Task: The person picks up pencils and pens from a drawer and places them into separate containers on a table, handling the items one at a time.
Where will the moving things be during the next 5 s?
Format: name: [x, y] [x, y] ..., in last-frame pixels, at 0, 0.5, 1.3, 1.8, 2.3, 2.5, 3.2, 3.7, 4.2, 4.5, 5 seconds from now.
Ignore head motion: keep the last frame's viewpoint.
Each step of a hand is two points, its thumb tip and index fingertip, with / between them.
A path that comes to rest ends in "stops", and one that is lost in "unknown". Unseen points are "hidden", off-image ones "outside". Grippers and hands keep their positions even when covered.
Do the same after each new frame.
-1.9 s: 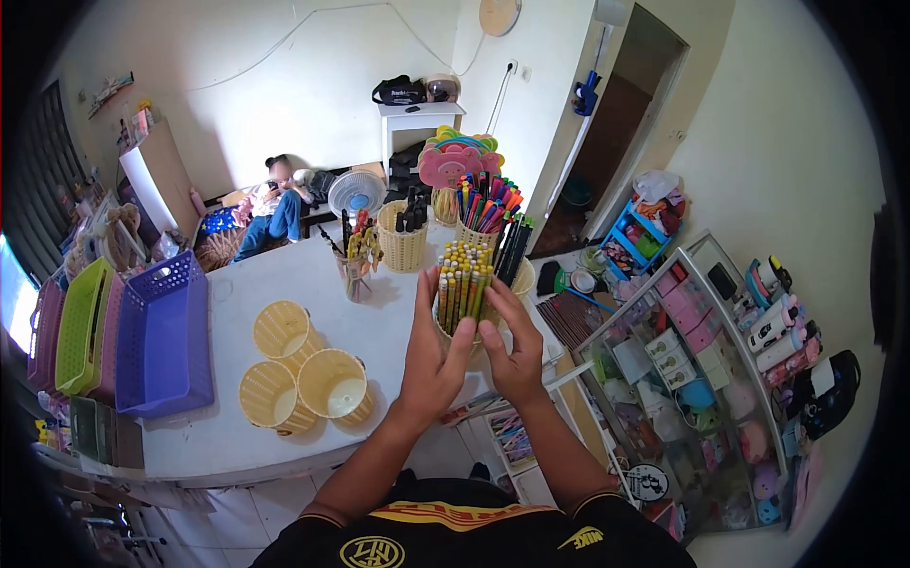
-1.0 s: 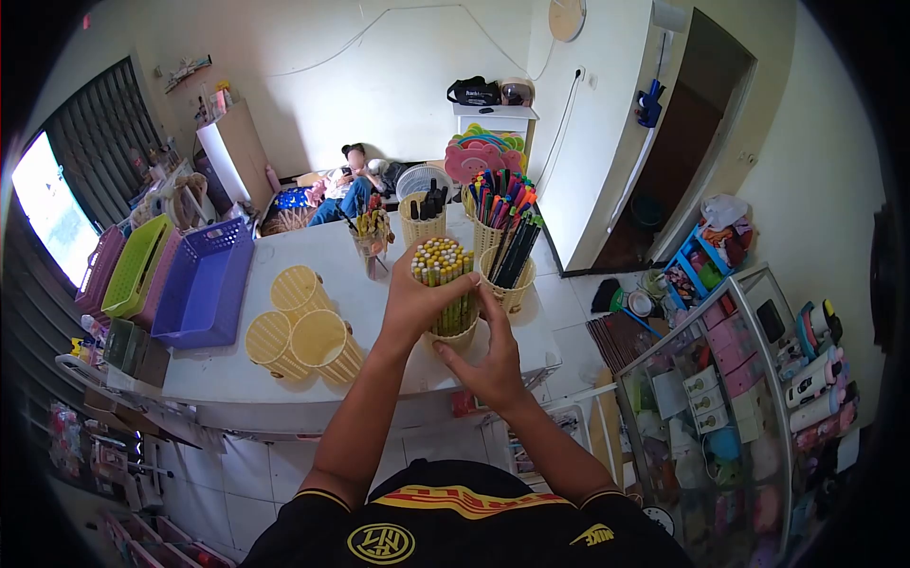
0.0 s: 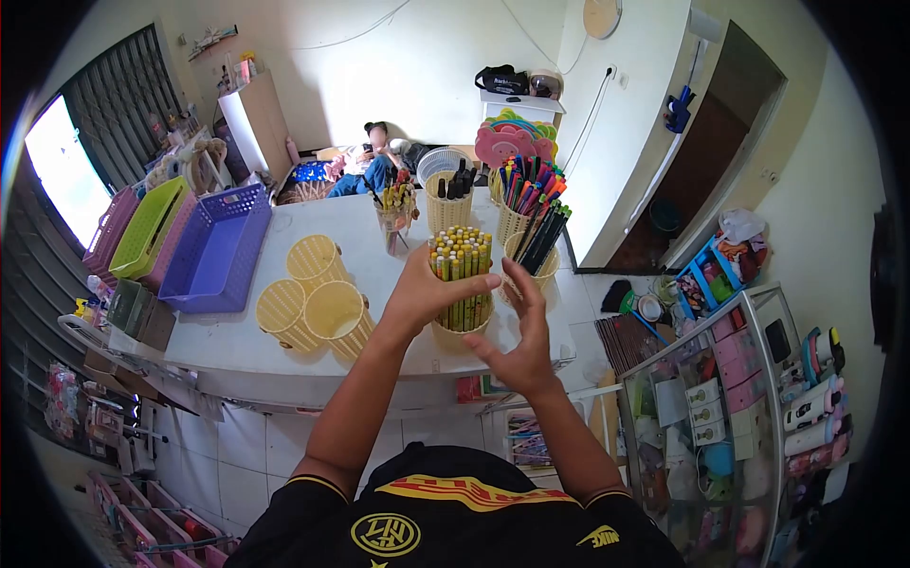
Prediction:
yellow pencil: hidden hidden hidden hidden hidden hidden hidden hidden [541, 466] [547, 457] [539, 406]
yellow pencil: hidden hidden hidden hidden hidden hidden hidden hidden hidden [545, 457] [533, 406]
yellow pencil: hidden hidden hidden hidden hidden hidden hidden hidden hidden [542, 458] [526, 408]
left hand: [494, 279]/[478, 249] [450, 255]/[464, 221] [449, 261]/[449, 215] [456, 348]/[445, 310] [498, 411]/[513, 398] [495, 405]/[504, 395] [491, 396]/[492, 395] [488, 398]/[493, 396] [493, 399]/[500, 395] [510, 418]/[517, 412] [518, 431]/[521, 415]
right hand: [466, 336]/[516, 265] [477, 269]/[478, 230] [472, 275]/[492, 221] [570, 367]/[602, 338] [583, 450]/[581, 454] [556, 462]/[556, 462] [555, 468]/[556, 466] [546, 472]/[545, 468] [557, 470]/[557, 469] [563, 467]/[564, 465] [549, 415]/[547, 406]

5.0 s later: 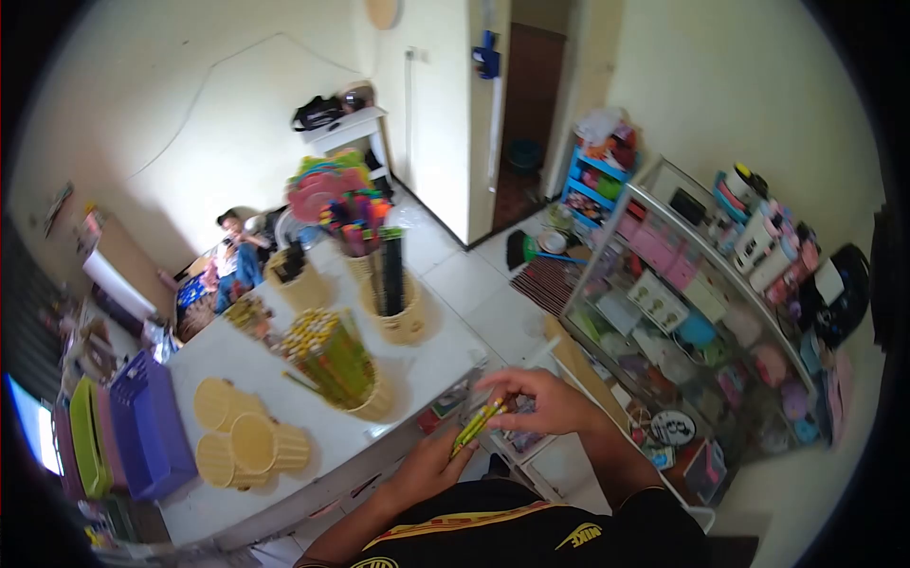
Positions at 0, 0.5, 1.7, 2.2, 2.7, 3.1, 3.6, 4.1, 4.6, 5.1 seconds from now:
cream basket cup for yellow pencils: [364, 392] [364, 392] [364, 392] [364, 392] [364, 392] [364, 392] [355, 389] [343, 345] stops
bundle of yellow pencils: [328, 356] [328, 356] [328, 356] [328, 356] [328, 356] [328, 356] [329, 344] [316, 302] [313, 307] [311, 307]
yellow pencil: [479, 420] [393, 405] hidden hidden hidden hidden hidden hidden hidden hidden
yellow pencil: [473, 425] [365, 434] [372, 386] [314, 376] hidden hidden hidden hidden hidden hidden
yellow pencil: [469, 429] [359, 438] [342, 455] [346, 436] [353, 403] [324, 380] hidden hidden hidden hidden
left hand: [476, 450]/[472, 434] [380, 450]/[399, 448] [351, 450]/[355, 419] [361, 452]/[371, 431] [380, 454]/[363, 414] [372, 442]/[330, 409] [380, 399]/[325, 365] [360, 347]/[311, 321] [362, 356]/[314, 328] [400, 436]/[378, 394]
right hand: [491, 427]/[484, 419] [424, 360]/[430, 337] [415, 353]/[443, 320] [337, 421]/[325, 387] [370, 387]/[386, 366] [344, 390]/[329, 359] [389, 343]/[401, 280] [395, 347]/[400, 282] [394, 346]/[399, 280] [451, 372]/[457, 328]

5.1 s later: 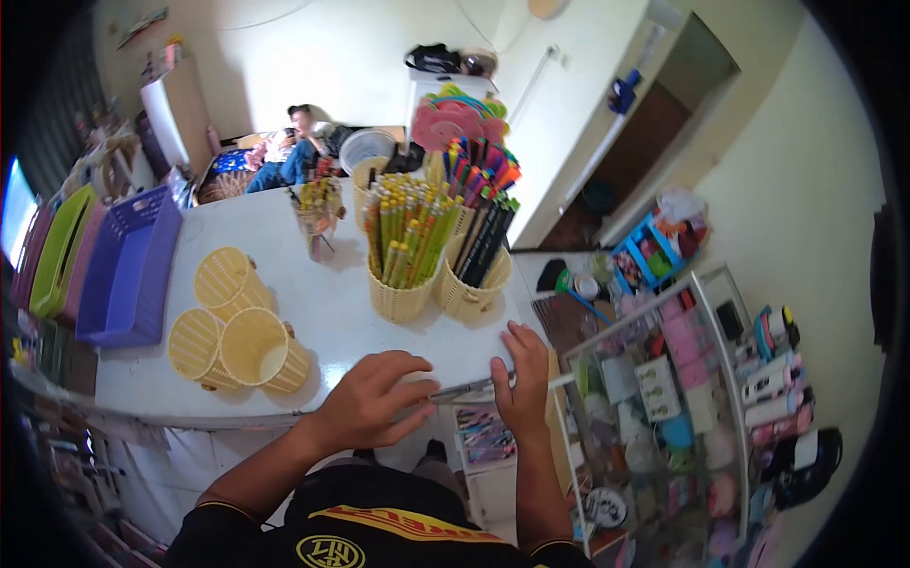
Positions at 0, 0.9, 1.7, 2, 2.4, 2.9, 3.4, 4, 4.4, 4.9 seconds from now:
cream basket cup: [263, 351] [263, 351] [263, 351] [263, 351] [263, 351] [263, 351] [263, 351] [355, 355] [344, 376] [344, 376]
blue pen with white topper: hidden hidden hidden hidden hidden [523, 406] [250, 462] [368, 418] [229, 354] [328, 313]
pink pen with pink topper: hidden hidden [494, 451] [501, 456] [524, 470] [548, 426] [383, 405] [382, 366] [507, 309] [350, 329]
left hand: [419, 408]/[431, 356] [416, 433]/[460, 377] [411, 448]/[447, 376] [425, 449]/[457, 376] [436, 445]/[464, 379] [554, 425]/[556, 396] [264, 439]/[264, 412] [352, 407]/[348, 383] [234, 385]/[253, 342] [333, 337]/[324, 323]
right hand: [490, 363]/[521, 325] [505, 460]/[499, 463] [482, 446]/[481, 451] [495, 450]/[489, 455] [524, 466]/[519, 472] [535, 435]/[527, 429] [398, 439]/[376, 429] [389, 400]/[382, 373] [500, 331]/[491, 295] [352, 336]/[351, 301]

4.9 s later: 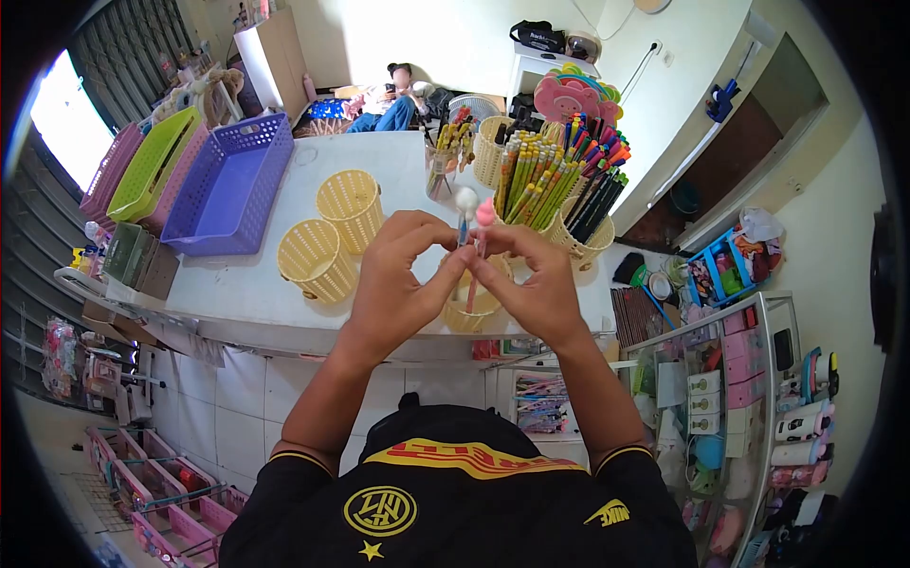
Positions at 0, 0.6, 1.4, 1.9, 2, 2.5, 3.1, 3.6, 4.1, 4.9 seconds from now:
blue pen with white topper: [464, 234] [462, 241] [476, 262] [474, 250] [469, 250] [477, 253] stops
pink pen with pink topper: [478, 253] [475, 243] [468, 252] [459, 258] [456, 259] [469, 245] stops
left hand: [464, 256]/[459, 242] [461, 258]/[455, 244] [481, 253]/[484, 231] [480, 247]/[468, 238] [476, 244]/[464, 232] [468, 309]/[458, 239] [446, 389]/[449, 359] [536, 372]/[564, 352] [527, 369]/[534, 351] [535, 371]/[553, 358]
right hand: [478, 260]/[483, 229] [480, 258]/[486, 226] [472, 329]/[507, 255] [470, 336]/[498, 259] [470, 335]/[498, 259] [475, 322]/[513, 251] [628, 405]/[634, 402] [532, 428]/[528, 430] [526, 425]/[526, 430] [561, 433]/[557, 432]

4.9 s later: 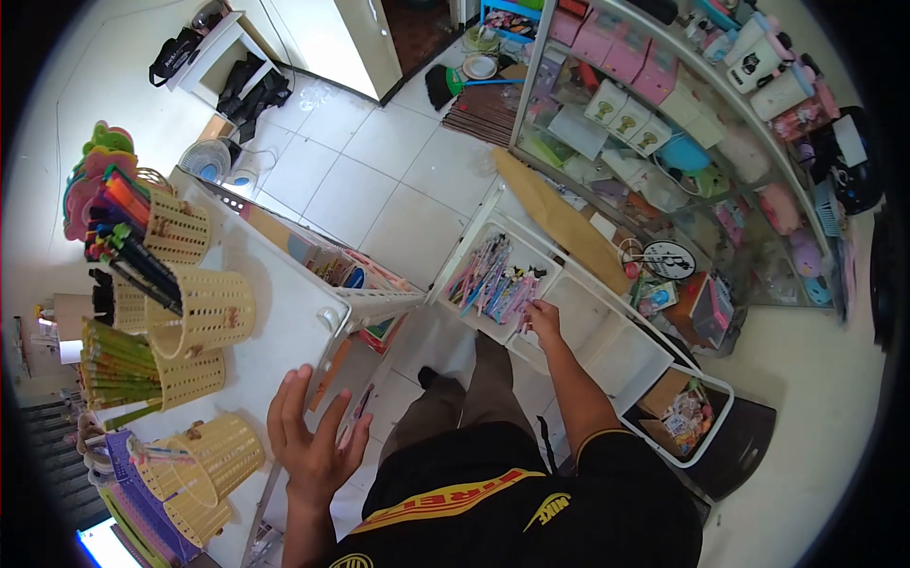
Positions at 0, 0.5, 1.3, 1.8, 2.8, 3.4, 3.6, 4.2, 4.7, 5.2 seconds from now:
purple pen with black topper: [526, 318] [432, 388] [205, 509] [180, 495] [161, 524] stops
pink pen with black topper: [525, 321] [425, 394] [217, 532] [205, 508] [216, 535] [180, 567] [149, 545] [163, 548] stops
purple pen with black and white topper: [528, 322] [425, 392] [220, 532] [211, 507] [224, 532] [213, 548] [225, 524] [225, 541] outside [177, 486]
left hand: [353, 418]/[344, 399] [440, 413]/[445, 383] [226, 531]/[212, 506] [208, 509]/[207, 485] [225, 526]/[204, 515] [207, 543]/[193, 525] [215, 519]/[209, 503] [220, 530]/[203, 522] [232, 545]/[160, 499] [252, 498]/[187, 452]
right hand: [527, 302]/[524, 304] [443, 413]/[437, 408] [218, 499]/[150, 408] [171, 474]/[139, 441] [214, 555]/[173, 548] [163, 551]/[133, 539] unknown

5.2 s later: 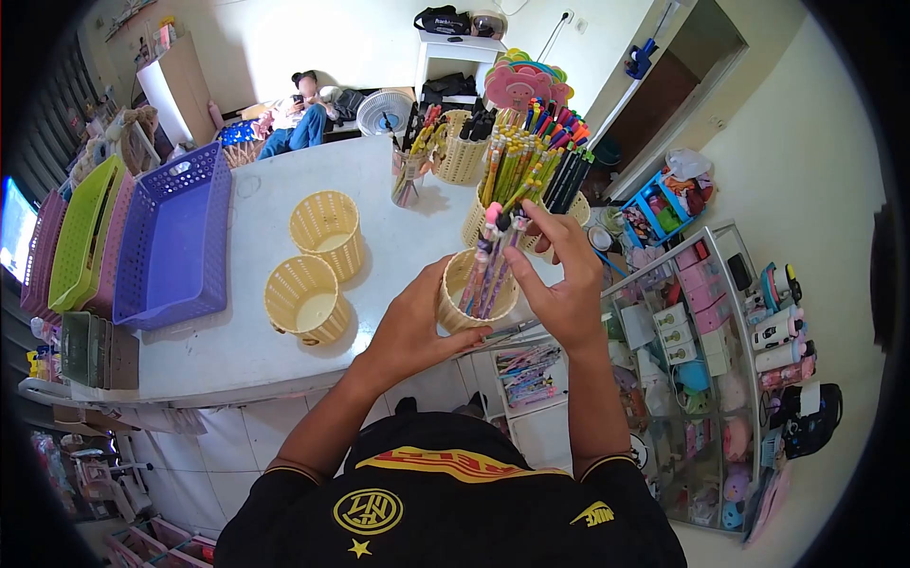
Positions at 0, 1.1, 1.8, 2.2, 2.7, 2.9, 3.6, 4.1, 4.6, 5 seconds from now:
purple pen with black and white topper: [502, 264] hidden hidden [510, 270] [516, 280] [515, 279] hidden hidden hidden hidden
right hand: [517, 255]/[527, 212] [490, 263]/[502, 248] [498, 257]/[503, 237] [499, 284]/[507, 256] [487, 258]/[486, 235] [493, 275]/[491, 241] [601, 368]/[595, 365] [542, 396]/[547, 391] stops

